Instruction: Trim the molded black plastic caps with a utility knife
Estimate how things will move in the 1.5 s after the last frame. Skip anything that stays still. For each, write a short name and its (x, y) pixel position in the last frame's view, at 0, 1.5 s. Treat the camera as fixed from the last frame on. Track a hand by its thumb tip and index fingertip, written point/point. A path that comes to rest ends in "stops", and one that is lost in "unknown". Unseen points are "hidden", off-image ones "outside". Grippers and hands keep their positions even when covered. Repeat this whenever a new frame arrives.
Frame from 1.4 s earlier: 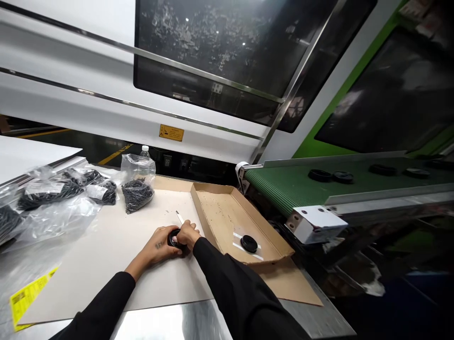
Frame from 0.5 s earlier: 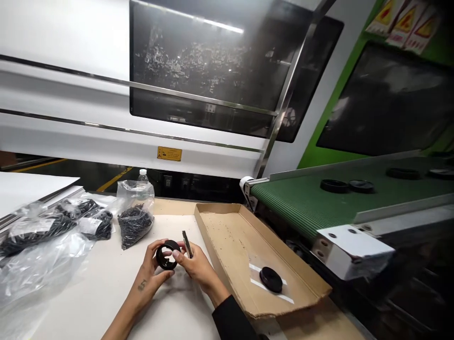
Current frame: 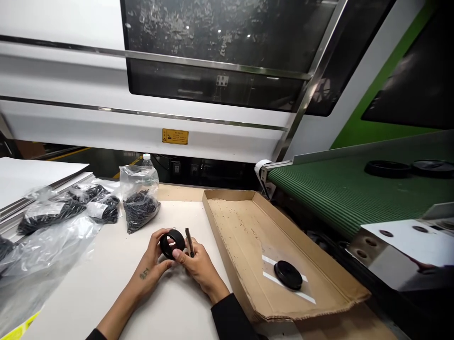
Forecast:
left hand: (175, 258)/(169, 231) (166, 247)/(170, 235)
right hand: (175, 250)/(174, 244) (180, 239)/(181, 230)

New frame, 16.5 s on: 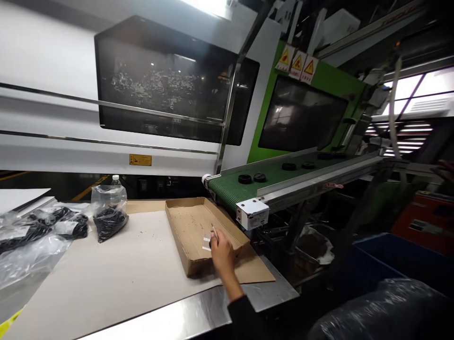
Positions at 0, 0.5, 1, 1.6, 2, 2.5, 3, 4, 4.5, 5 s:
round black plastic cap: (212, 244) (215, 240) (130, 257) (127, 244) (128, 244) (137, 250) (134, 257) (134, 262) (135, 259) (134, 259)
slim utility knife: (215, 233) (213, 231) (137, 251) (151, 242) (150, 246) (154, 244) (149, 249) (144, 256) stops
right hand: (215, 236)/(212, 234) (216, 238)/(217, 234) (130, 267)/(129, 246) (150, 238)/(148, 245) (150, 243)/(147, 245) (151, 242)/(146, 239) (152, 249)/(145, 247) (148, 256)/(141, 255) stops

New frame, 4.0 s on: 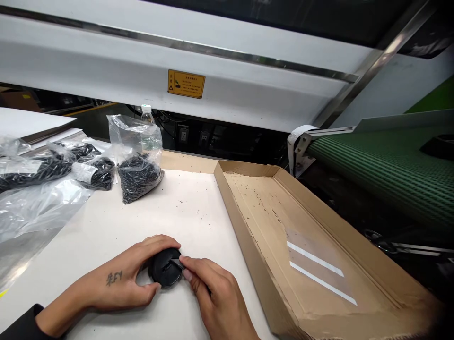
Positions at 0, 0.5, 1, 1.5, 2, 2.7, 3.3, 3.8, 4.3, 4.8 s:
round black plastic cap: (166, 267) (167, 266) (165, 266) (165, 266) (166, 266) (166, 266) (167, 267) (165, 266) (166, 265) (153, 227)
slim utility knife: (183, 269) (182, 269) (181, 269) (178, 270) (180, 270) (182, 271) (187, 273) (182, 270) (189, 271) (202, 274)
left hand: (149, 285)/(178, 245) (170, 292)/(179, 248) (173, 295)/(183, 250) (172, 294)/(183, 252) (173, 293)/(182, 250) (171, 296)/(182, 251) (171, 298)/(183, 250) (171, 297)/(182, 250) (167, 289)/(180, 245) (140, 219)/(167, 220)
right hand: (191, 272)/(178, 262) (190, 270)/(177, 263) (188, 271)/(175, 265) (186, 272)/(173, 267) (189, 272)/(175, 263) (185, 274)/(174, 262) (184, 271)/(176, 259) (184, 272)/(173, 263) (186, 265)/(180, 255) (198, 254)/(193, 234)

